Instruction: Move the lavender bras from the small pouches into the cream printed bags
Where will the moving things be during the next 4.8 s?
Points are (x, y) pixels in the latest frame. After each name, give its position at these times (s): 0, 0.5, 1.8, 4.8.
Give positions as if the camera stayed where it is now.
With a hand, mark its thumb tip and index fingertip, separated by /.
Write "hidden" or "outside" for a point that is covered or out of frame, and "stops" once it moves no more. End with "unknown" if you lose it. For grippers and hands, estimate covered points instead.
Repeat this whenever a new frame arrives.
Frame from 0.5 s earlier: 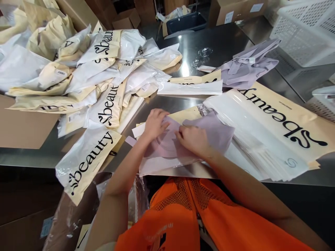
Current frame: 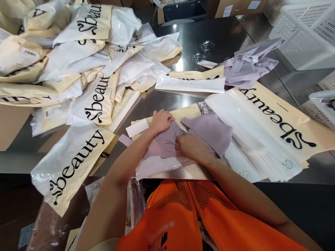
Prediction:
left hand: (173, 118)/(172, 122) (140, 120)/(142, 123) (186, 165)/(185, 165) unknown
right hand: (178, 141)/(180, 144) (202, 137)/(206, 135) (242, 158)/(235, 155) unknown

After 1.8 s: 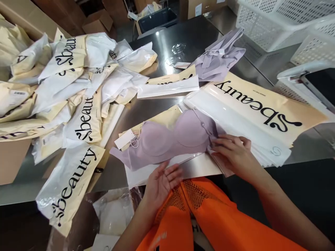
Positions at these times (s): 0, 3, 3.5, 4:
lavender bra with tags: (173, 138) hidden (182, 147) (161, 155)

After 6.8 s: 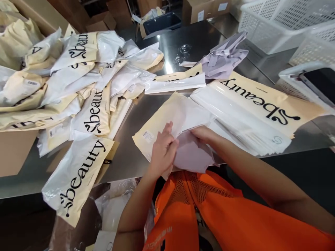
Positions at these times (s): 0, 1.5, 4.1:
lavender bra with tags: (193, 150) (183, 132) hidden
cream printed bag with translucent back: (170, 127) (176, 124) hidden
left hand: (177, 140)/(174, 150) (172, 128)/(170, 135) unknown
right hand: (177, 129)/(176, 128) (179, 131)/(172, 128) (226, 117)/(221, 110)

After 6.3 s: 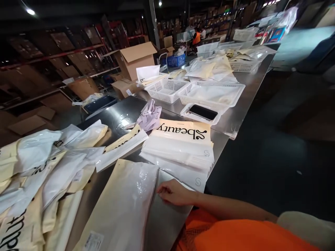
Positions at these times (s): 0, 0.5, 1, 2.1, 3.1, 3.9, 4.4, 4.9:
lavender bra with tags: hidden (123, 215) (123, 215) (123, 215) (144, 207) (156, 182) (164, 165) (144, 189)
cream printed bag with translucent back: (120, 209) (120, 209) (120, 209) (128, 214) (132, 212) (150, 216) (119, 221) (124, 226)
right hand: (160, 197)/(156, 197) (162, 172)/(160, 171) (158, 177)/(160, 173) (159, 182)/(169, 173) (167, 197)/(164, 202) unknown

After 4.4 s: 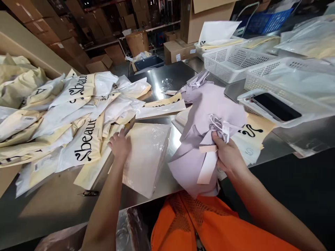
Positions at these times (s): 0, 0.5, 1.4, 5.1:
lavender bra with tags: (204, 136) (175, 146) (169, 160) (152, 166)
cream printed bag with translucent back: (144, 157) (148, 161) (161, 162) (161, 162)
left hand: (130, 135)/(125, 130) (172, 184)/(172, 179) (171, 166)/(167, 160) (103, 165)/(103, 173)
right hand: (211, 128)/(210, 131) (176, 155)/(171, 151) (167, 144)/(167, 140) (160, 178)/(156, 173)

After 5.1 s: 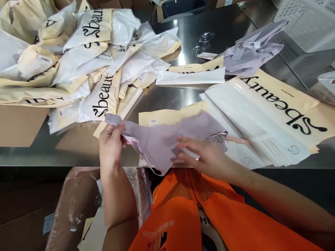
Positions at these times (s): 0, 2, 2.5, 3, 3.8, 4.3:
lavender bra with tags: (170, 139) hidden hidden (216, 148) (215, 166) hidden
cream printed bag with translucent back: (173, 129) (178, 137) (184, 113) (179, 125) (188, 126) (190, 120)
left hand: (121, 126)/(121, 133) (172, 155)/(170, 157) (187, 130)/(182, 135) (196, 131)/(190, 138) (206, 150)/(201, 158) (199, 129)/(200, 124)

